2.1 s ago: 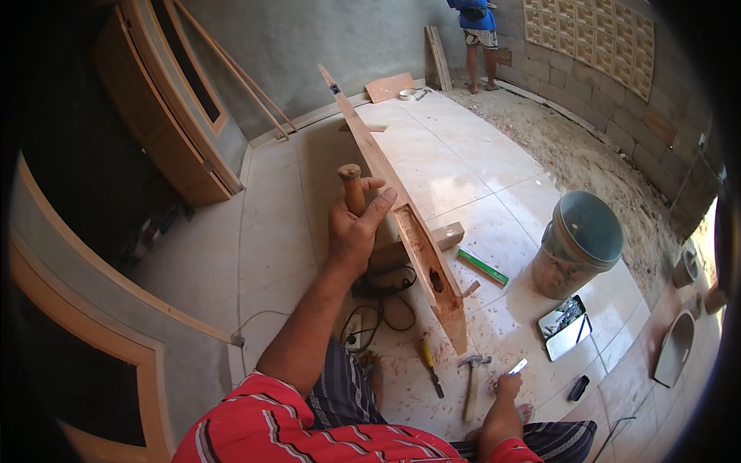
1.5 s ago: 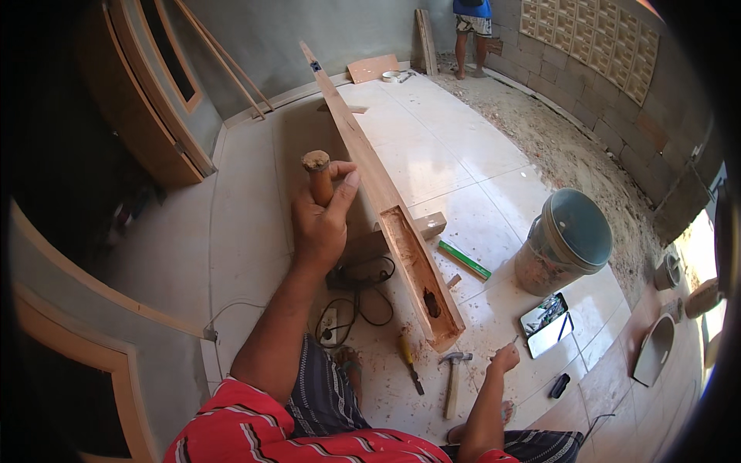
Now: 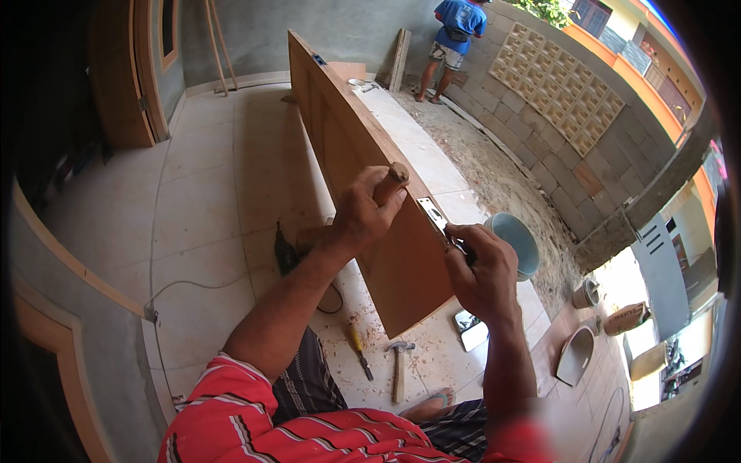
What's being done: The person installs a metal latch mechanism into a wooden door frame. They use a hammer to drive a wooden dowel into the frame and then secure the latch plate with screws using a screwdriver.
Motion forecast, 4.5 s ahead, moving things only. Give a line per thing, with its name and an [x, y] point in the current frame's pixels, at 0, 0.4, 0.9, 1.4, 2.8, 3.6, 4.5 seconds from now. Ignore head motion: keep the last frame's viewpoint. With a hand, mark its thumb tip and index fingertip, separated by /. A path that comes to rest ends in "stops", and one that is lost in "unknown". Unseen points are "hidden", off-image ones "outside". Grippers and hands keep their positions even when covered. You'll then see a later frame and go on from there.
wooden-handled chisel: [384, 192] [389, 201] [389, 203] [411, 220] [394, 201] [398, 208] [421, 253]
metal flush bolt latch: [447, 229] [447, 230] [446, 234] [455, 248] [444, 240] stops
left hand: [399, 192]/[401, 184] [392, 207]/[403, 189] [387, 207]/[411, 189] [413, 214]/[431, 204] [404, 199]/[423, 199] [417, 200]/[428, 201] [454, 273]/[409, 212]
right hand: [453, 249]/[453, 232] [452, 250]/[452, 233] [449, 252]/[450, 234] [442, 245]/[447, 232] [452, 244]/[443, 216] [452, 248]/[453, 234] [451, 252]/[446, 245]

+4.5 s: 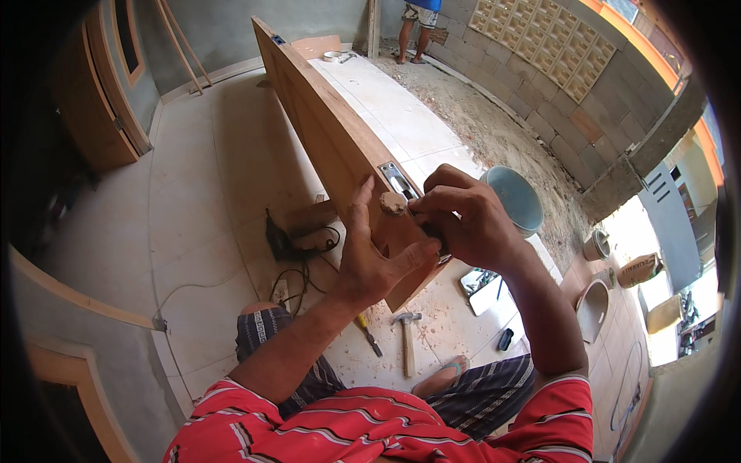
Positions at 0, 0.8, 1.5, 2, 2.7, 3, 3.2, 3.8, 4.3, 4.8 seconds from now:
wooden-handled chisel: [391, 226] [395, 220] [396, 217] [387, 219] [356, 228] [349, 219] [358, 214] [364, 171] [350, 172] [350, 175]
metal flush bolt latch: [415, 206] [398, 179] [401, 185] [418, 174] [397, 177] [408, 197] [404, 204] [403, 203] [397, 200] [422, 198]
left hand: [431, 246]/[375, 181] [440, 239]/[393, 193] [436, 240]/[395, 189] [435, 237]/[389, 187] [395, 222]/[373, 195] [391, 208]/[374, 177] [395, 206]/[386, 178] [386, 165]/[391, 147] [379, 161]/[380, 150] [378, 164]/[382, 156]
right hand: [426, 221]/[418, 214] [411, 197]/[407, 186] [423, 213]/[423, 209] [413, 200]/[412, 194] [415, 197]/[412, 192] [441, 199]/[440, 195] [438, 198]/[439, 196] [431, 190]/[433, 186] [425, 195]/[426, 193] [438, 201]/[444, 192]

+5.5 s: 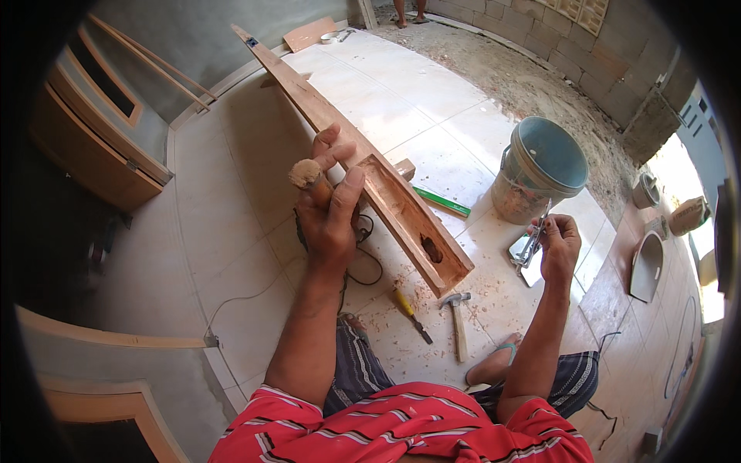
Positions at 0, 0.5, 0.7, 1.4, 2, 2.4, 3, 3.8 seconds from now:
wooden-handled chisel: [321, 193] [303, 189] [319, 187] [295, 77] [319, 89] [318, 85] [337, 75] [308, 98]
metal flush bolt latch: [533, 242] [491, 320] [492, 319] [498, 316] stops
claw hammer: [459, 323] [459, 323] [459, 323] [470, 302] [492, 272] [541, 236] hidden outside
left hand: [354, 174]/[350, 153] [322, 165]/[340, 136] [340, 171]/[349, 143] outside/[292, 17] outside/[309, 50] outside/[308, 51] outside/[340, 34] [303, 6]/[296, 59]
right hand: [550, 217]/[550, 219] [495, 309]/[497, 306] [486, 300]/[491, 299] [462, 280]/[466, 283] [485, 233]/[487, 239] [525, 188]/[525, 187] unknown

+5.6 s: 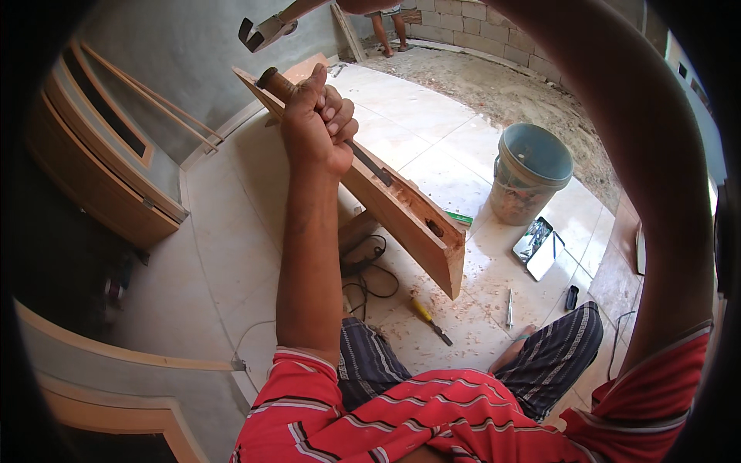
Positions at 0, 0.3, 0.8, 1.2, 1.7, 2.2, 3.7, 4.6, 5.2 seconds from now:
wooden-handled chisel: [330, 127] [335, 126] [338, 125] [338, 126] [335, 132] [344, 139] [353, 149] [303, 158] [324, 159]
claw hammer: [295, 14] [360, 3] [465, 24] [413, 13] [309, 22] [314, 43] [314, 41] [555, 214] [559, 222]
left hand: [316, 64]/[313, 101] [330, 59]/[320, 101] [343, 58]/[327, 99] [344, 62]/[331, 101] [336, 70]/[321, 103] [329, 79]/[320, 109] [338, 102]/[334, 123] [263, 108]/[278, 140] [289, 102]/[300, 136]
right hand: outside/[339, 3] outside outside outside [352, 7]/[330, 20] [335, 23]/[321, 33] [318, 66]/[310, 66] [547, 224]/[547, 205] [555, 229]/[555, 208]

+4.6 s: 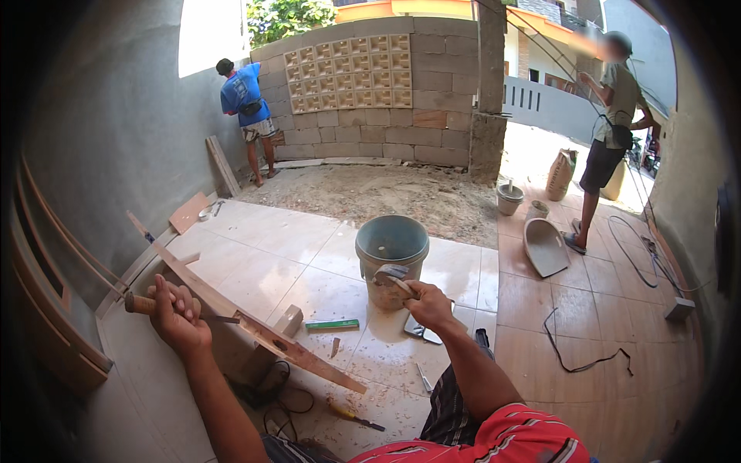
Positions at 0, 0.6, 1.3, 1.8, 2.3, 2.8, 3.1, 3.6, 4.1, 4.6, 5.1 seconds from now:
wooden-handled chisel: [185, 313] [197, 312] [213, 327] [224, 331] [179, 331] [194, 287] [202, 278] stops
claw hammer: [411, 291] [415, 295] [423, 298] [425, 297] [443, 288] [437, 292] [432, 293] [428, 293] [427, 292] [417, 295] [236, 170]
left hand: [153, 278]/[167, 301] [167, 274]/[179, 297] [230, 319]/[226, 317] [235, 319]/[232, 321] [138, 293]/[163, 303] [166, 241]/[177, 266] [185, 226]/[190, 252] [185, 228]/[189, 253] [200, 223]/[200, 248] stops
right hand: [406, 301]/[402, 286] [412, 303]/[408, 286] [416, 302]/[412, 288] [416, 302]/[415, 289] [439, 296]/[435, 285] [433, 302]/[431, 289] [429, 303]/[427, 288] [429, 305]/[427, 289] [427, 305]/[425, 290] [418, 306]/[413, 293] [236, 180]/[221, 167]

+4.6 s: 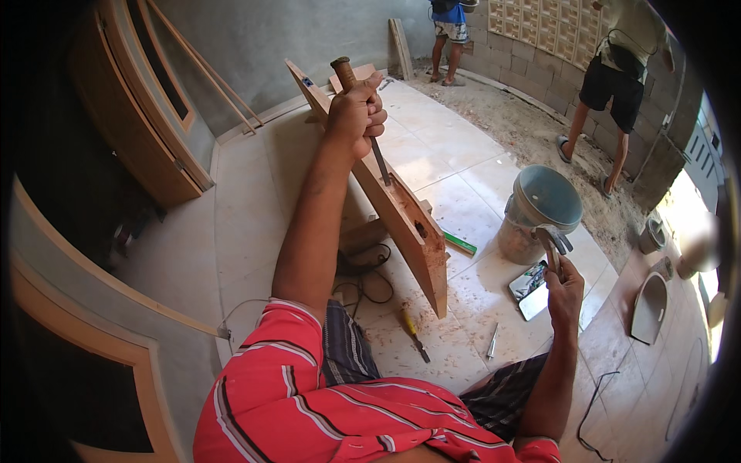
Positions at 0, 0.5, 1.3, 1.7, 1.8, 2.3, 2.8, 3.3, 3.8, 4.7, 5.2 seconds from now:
wooden-handled chisel: [366, 123] [365, 124] [383, 127] [360, 138] [373, 135] [379, 149] [334, 133] [350, 135] [347, 152] [357, 164] [372, 206]
claw hammer: [553, 259] [448, 35] [374, 29] [348, 57] [358, 43] [352, 64] [513, 139] [564, 244] [573, 249] [562, 251] [526, 270]
left hand: [378, 73]/[368, 96] [380, 74]/[368, 98] [377, 82]/[368, 102] [366, 89]/[358, 107] [371, 89]/[363, 107] [380, 100]/[372, 117] [309, 80]/[320, 109] [336, 78]/[338, 109] [322, 101]/[345, 141] [307, 101]/[333, 145] [384, 204]/[394, 199]
right hand: [549, 270]/[550, 255] [446, 44]/[430, 26] [378, 44]/[369, 49] [363, 51]/[361, 56] [353, 48]/[349, 52] [355, 64]/[355, 64] [506, 152]/[503, 123] [561, 259]/[564, 239] [569, 263]/[572, 244] [558, 260]/[559, 241] [527, 278]/[521, 271]

